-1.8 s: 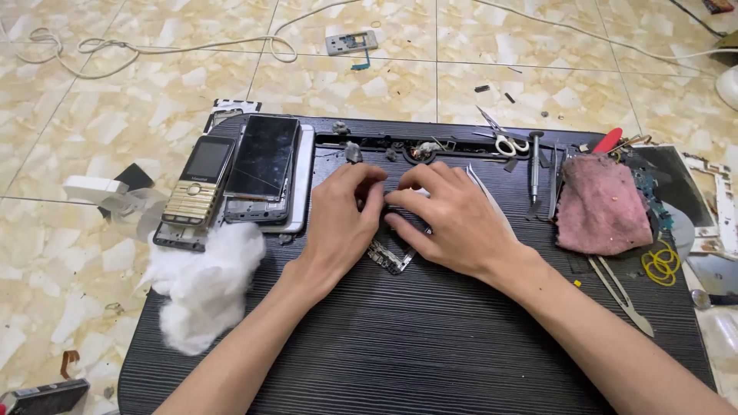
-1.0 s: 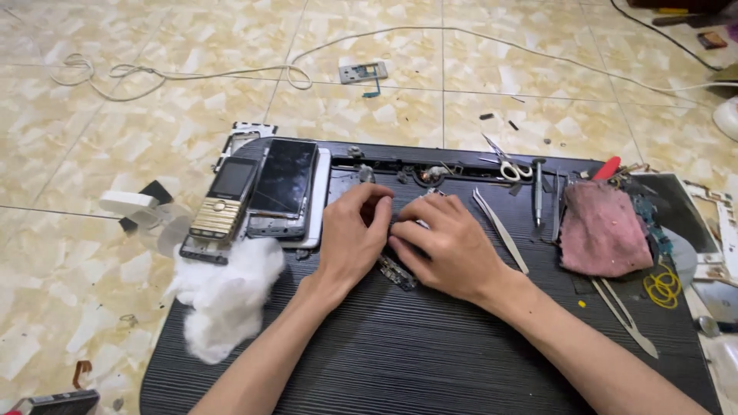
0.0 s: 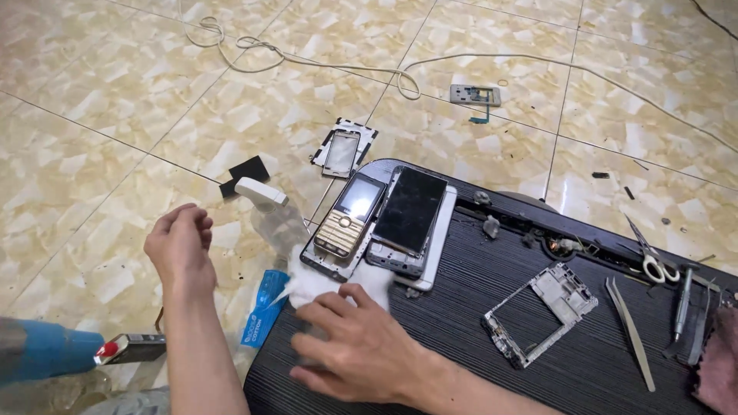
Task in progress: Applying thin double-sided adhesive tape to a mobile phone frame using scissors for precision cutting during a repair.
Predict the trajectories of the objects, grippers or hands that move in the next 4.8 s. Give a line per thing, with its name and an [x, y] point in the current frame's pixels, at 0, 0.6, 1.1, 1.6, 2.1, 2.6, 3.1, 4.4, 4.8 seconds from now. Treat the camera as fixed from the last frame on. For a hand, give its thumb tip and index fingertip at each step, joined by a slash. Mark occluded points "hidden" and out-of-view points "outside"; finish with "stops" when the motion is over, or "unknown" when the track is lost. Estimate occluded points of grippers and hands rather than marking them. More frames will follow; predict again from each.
black adhesive tape sheet: [246, 174] [246, 174] [155, 159] [181, 196] [314, 234] [450, 220] [455, 201] [459, 224] [460, 220]
curved metal tweezers: [631, 333] [631, 333] [631, 333] [631, 333] [631, 333] hidden hidden [518, 220] [511, 220]
left hand: [193, 214]/[194, 206] [152, 201]/[169, 199] [125, 184]/[132, 180] [151, 215]/[137, 222] [156, 239]/[130, 209] [439, 213]/[421, 167] [438, 187]/[438, 178] [443, 198]/[449, 159] [441, 197]/[448, 158]
right hand: [295, 370]/[309, 349] [294, 391]/[289, 375] [299, 393]/[278, 376] [294, 378]/[297, 368] [334, 311]/[331, 289] [468, 235]/[466, 221] [476, 216]/[465, 209] [531, 213]/[529, 217] [517, 225]/[519, 223]

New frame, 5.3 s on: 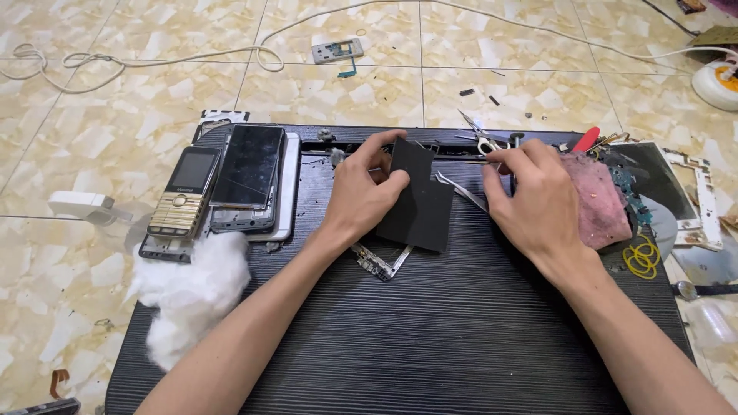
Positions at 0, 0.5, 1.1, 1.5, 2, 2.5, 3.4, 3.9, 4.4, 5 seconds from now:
black adhesive tape sheet: [414, 198] [415, 193] [415, 188] [399, 175] [383, 163] [376, 165] [379, 156] stops
small white-handled scissors: [481, 138] [478, 147] [444, 165] [441, 158] [432, 167] [428, 189] [429, 217] stops
left hand: [394, 177]/[403, 133] [391, 175]/[390, 132] [393, 173]/[389, 130] [375, 153]/[376, 137] [362, 145]/[355, 132] [370, 145]/[360, 116] [383, 131]/[371, 113] stops
right hand: [489, 169]/[489, 162] [486, 161]/[489, 159] [454, 177]/[456, 176] [449, 179]/[452, 178] [441, 185]/[444, 184] [447, 207]/[443, 202] [443, 233]/[421, 200] stops

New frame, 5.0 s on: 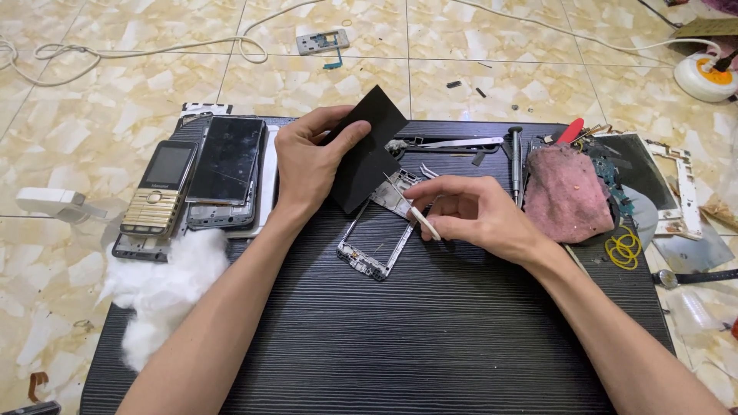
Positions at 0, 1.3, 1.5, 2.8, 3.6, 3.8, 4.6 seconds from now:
left hand: [372, 125]/[360, 109] [370, 125]/[357, 109] [368, 126]/[357, 109] [374, 127]/[363, 114] [376, 131]/[365, 117] stops

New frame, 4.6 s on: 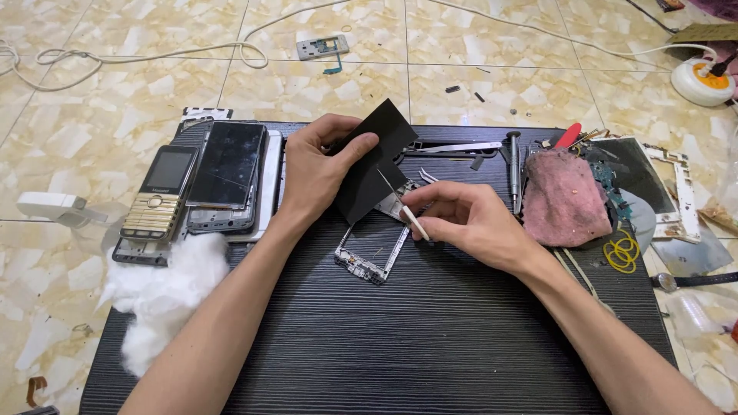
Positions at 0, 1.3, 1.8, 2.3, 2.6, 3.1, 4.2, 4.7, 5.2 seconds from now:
small white-handled scissors: [406, 209] [427, 210] [423, 209] [419, 215] [416, 212] [413, 212] stops
left hand: [376, 136]/[367, 126] [344, 155]/[368, 118] [358, 124]/[351, 102] [356, 118]/[342, 99] [360, 120]/[345, 101] stops
right hand: [421, 228]/[405, 204] [444, 215]/[421, 200] [440, 216]/[418, 200] [434, 221]/[414, 206] [431, 218]/[422, 186] [429, 222]/[426, 188] stops

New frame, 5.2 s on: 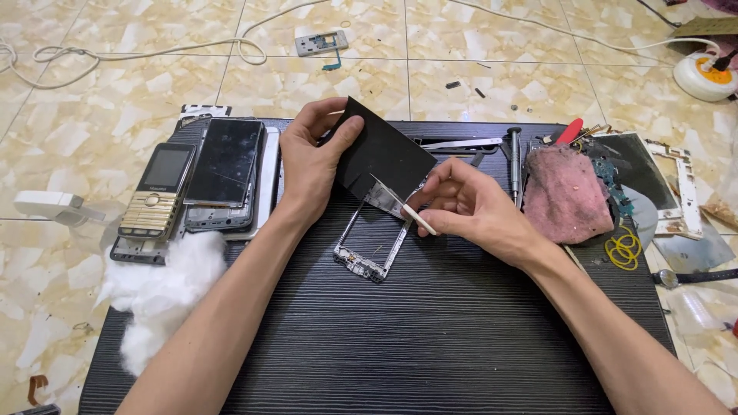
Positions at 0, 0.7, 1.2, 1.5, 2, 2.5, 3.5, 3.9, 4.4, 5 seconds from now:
black adhesive tape sheet: [382, 152] [386, 155] [386, 154] [386, 153] [385, 153] [385, 153] [357, 139] [368, 149] [367, 169] [339, 125]
small white-handled scissors: [408, 207] [408, 207] [407, 207] [407, 208] [407, 207] [406, 205] [416, 185] [288, 178] [211, 172] [223, 186]
left hand: [359, 119]/[346, 99] [366, 121]/[351, 101] [363, 120]/[348, 101] [366, 121]/[353, 102] [365, 121]/[352, 103] [363, 120]/[348, 103] [323, 119]/[310, 105] [329, 144]/[315, 109] [335, 161]/[332, 120] [302, 139]/[285, 138]
right hand: [426, 219]/[426, 189] [421, 218]/[421, 192] [426, 216]/[430, 196] [424, 220]/[435, 193] [424, 217]/[436, 194] [425, 217]/[439, 197] [430, 192]/[425, 187] [281, 202]/[279, 180] [211, 204]/[213, 195] [366, 153]/[388, 145]

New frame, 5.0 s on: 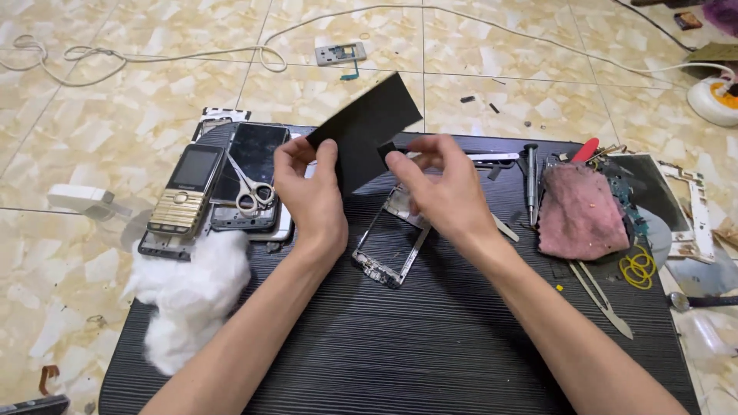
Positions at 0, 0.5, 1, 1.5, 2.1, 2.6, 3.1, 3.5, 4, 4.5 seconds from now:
black adhesive tape sheet: [364, 131] [365, 144] [361, 156] [338, 165] [339, 191] [303, 185] [309, 191] stops
silver phone midframe: [395, 234] [395, 234] [395, 234] [395, 234] [428, 239] stops
small cut piece of tape: [387, 151] [407, 174] [458, 157] [433, 175] [458, 158] [439, 177] [444, 167] [432, 169] [433, 173] [433, 175]
left hand: [327, 142]/[310, 141] [332, 158]/[312, 137] [336, 176]/[359, 158] [425, 172]/[420, 171] [424, 194]/[423, 185] [388, 184]/[386, 164] [438, 177]/[429, 162] [423, 174]/[425, 166] [424, 178]/[428, 167] [424, 180]/[429, 168]
right hand: [391, 158]/[409, 152] [406, 186]/[408, 191] [465, 164]/[465, 155] [437, 180]/[442, 172] [464, 165]/[469, 158] [442, 184]/[447, 173] [445, 176]/[451, 155] [437, 174]/[439, 159] [439, 180]/[439, 166] [443, 181]/[444, 166]

